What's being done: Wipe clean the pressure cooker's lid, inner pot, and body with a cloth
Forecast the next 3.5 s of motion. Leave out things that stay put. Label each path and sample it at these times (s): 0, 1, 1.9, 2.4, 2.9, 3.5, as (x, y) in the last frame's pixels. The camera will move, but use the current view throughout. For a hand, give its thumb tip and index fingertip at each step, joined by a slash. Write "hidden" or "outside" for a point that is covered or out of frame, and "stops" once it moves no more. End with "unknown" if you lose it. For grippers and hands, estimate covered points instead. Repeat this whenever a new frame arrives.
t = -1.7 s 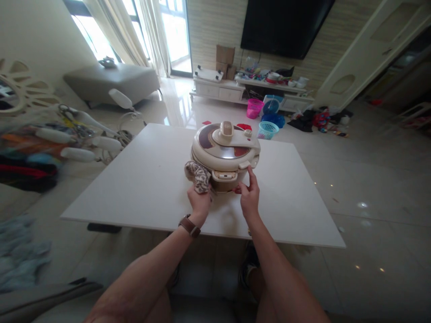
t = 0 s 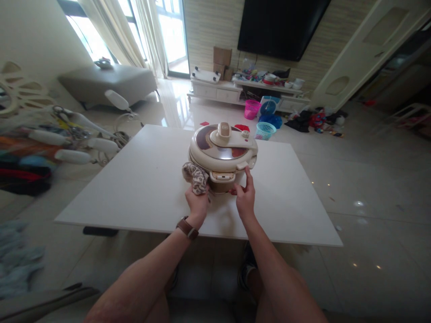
brown patterned cloth: (196, 178) (196, 178) (197, 178) (197, 178) (197, 178) (210, 191)
left hand: (208, 185)/(205, 184) (208, 185)/(205, 185) (208, 185)/(205, 184) (208, 185)/(205, 184) (207, 184)/(205, 184) (218, 193)/(218, 197)

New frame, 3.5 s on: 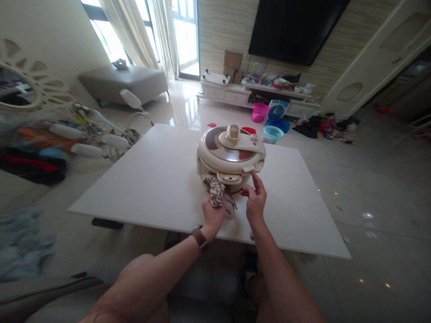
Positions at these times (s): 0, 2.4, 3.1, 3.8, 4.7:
brown patterned cloth: (216, 192) (221, 228) (228, 155) (254, 157) (250, 187)
left hand: (225, 195)/(223, 198) (218, 210)/(230, 192) (207, 182)/(213, 182) (198, 182)/(201, 180) (200, 179)/(201, 177)
right hand: (246, 186)/(252, 169) (235, 240)/(232, 219) (229, 170)/(227, 151) (244, 170)/(248, 155) (247, 185)/(248, 182)

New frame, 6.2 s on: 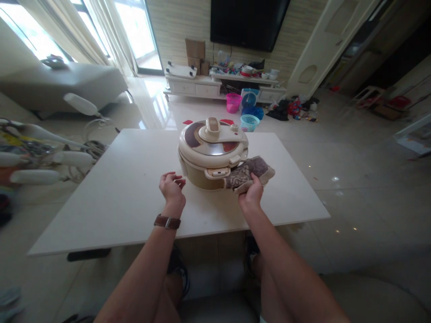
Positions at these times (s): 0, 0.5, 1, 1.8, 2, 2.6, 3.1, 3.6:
cream and brown pressure cooker: (212, 153) (211, 153) (208, 154) (189, 156) (190, 155) (190, 162) (188, 169) (196, 165)
left hand: (178, 178)/(174, 174) (226, 174)/(225, 177) (211, 172)/(211, 179) (214, 173)/(216, 177) (214, 168)/(217, 174) (197, 187)/(201, 191) (126, 170)/(139, 170) (148, 157)/(155, 154)
right hand: (251, 172)/(253, 170) (256, 170)/(258, 169) (252, 169)/(254, 167) (251, 169)/(252, 167) (250, 170)/(251, 168) (242, 170)/(244, 169) (243, 172)/(245, 171) (249, 172)/(251, 170)

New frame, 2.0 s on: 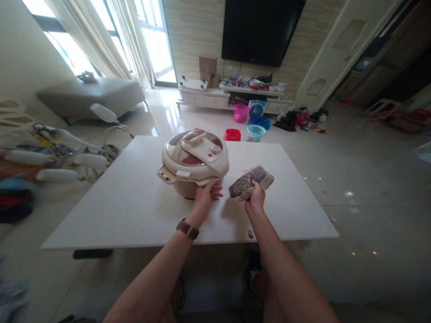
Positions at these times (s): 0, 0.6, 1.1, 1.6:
cream and brown pressure cooker: (195, 163) (194, 170) (192, 177) (200, 173)
left hand: (217, 177)/(220, 183) (199, 194)/(203, 199) (136, 175)/(147, 175) (156, 164)/(163, 161)

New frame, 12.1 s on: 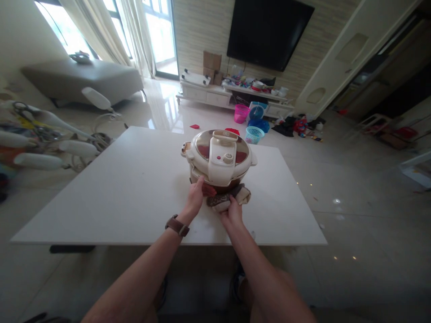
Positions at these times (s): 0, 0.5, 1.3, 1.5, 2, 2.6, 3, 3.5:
cream and brown pressure cooker: (221, 163) (220, 161) (216, 165) (208, 166) (198, 165) (198, 164) (199, 174) (199, 174)
brown patterned cloth: (230, 197) (263, 186) (258, 183) (253, 184) (246, 183) (248, 184) (245, 183) (243, 184)
left hand: (204, 173)/(212, 190) (209, 174)/(222, 188) (211, 182)/(215, 190) (186, 177)/(192, 191) (177, 180)/(189, 191) (223, 182)/(229, 191) (190, 210)/(189, 216) (171, 183)/(168, 174)
right hand: (233, 191)/(235, 189) (264, 185)/(267, 182) (259, 183)/(261, 180) (255, 183)/(256, 180) (247, 182)/(249, 179) (248, 184)/(250, 181) (245, 182)/(248, 180) (242, 183)/(244, 181)

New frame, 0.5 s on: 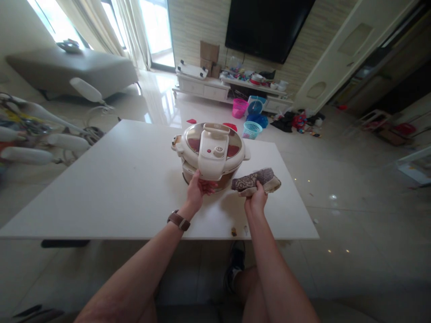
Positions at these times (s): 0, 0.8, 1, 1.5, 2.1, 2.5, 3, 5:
cream and brown pressure cooker: (211, 156) (207, 160) (199, 161) (190, 159) (188, 159) (189, 169) stops
brown patterned cloth: (257, 182) (252, 179) (247, 179) (239, 179) (241, 180) (239, 179) (237, 180) (146, 165)
left hand: (200, 168)/(214, 183) (201, 177)/(206, 186) (176, 171)/(182, 187) (166, 175)/(180, 186) (214, 177)/(220, 186) (178, 206)/(179, 211) (160, 177)/(159, 169) (152, 167)/(142, 157)
right hand: (258, 181)/(261, 178) (253, 179)/(255, 176) (248, 178)/(250, 176) (240, 177)/(242, 175) (242, 179)/(244, 177) (238, 178)/(242, 175) (235, 179)/(238, 177) (234, 185)/(234, 187)

